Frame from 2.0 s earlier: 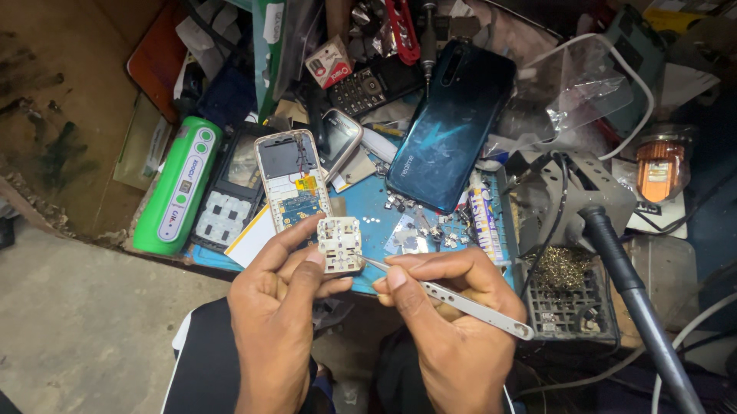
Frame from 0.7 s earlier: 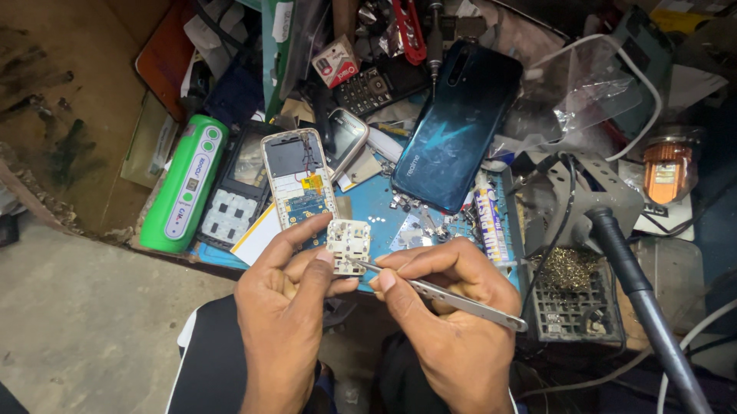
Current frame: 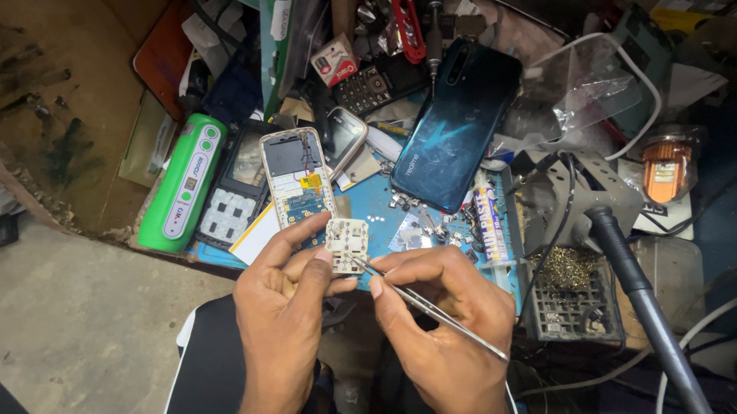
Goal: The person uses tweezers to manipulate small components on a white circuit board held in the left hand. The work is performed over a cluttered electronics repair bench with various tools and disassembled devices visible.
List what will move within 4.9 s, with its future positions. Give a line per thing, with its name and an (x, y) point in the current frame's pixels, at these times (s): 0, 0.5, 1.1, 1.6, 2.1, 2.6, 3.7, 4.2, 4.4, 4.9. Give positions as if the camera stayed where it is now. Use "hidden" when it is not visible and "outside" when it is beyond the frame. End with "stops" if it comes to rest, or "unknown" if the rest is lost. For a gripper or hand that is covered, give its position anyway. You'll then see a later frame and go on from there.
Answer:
metal tweezers: (431, 308) (416, 323) (425, 315) (425, 311) (442, 301) (434, 296) stops

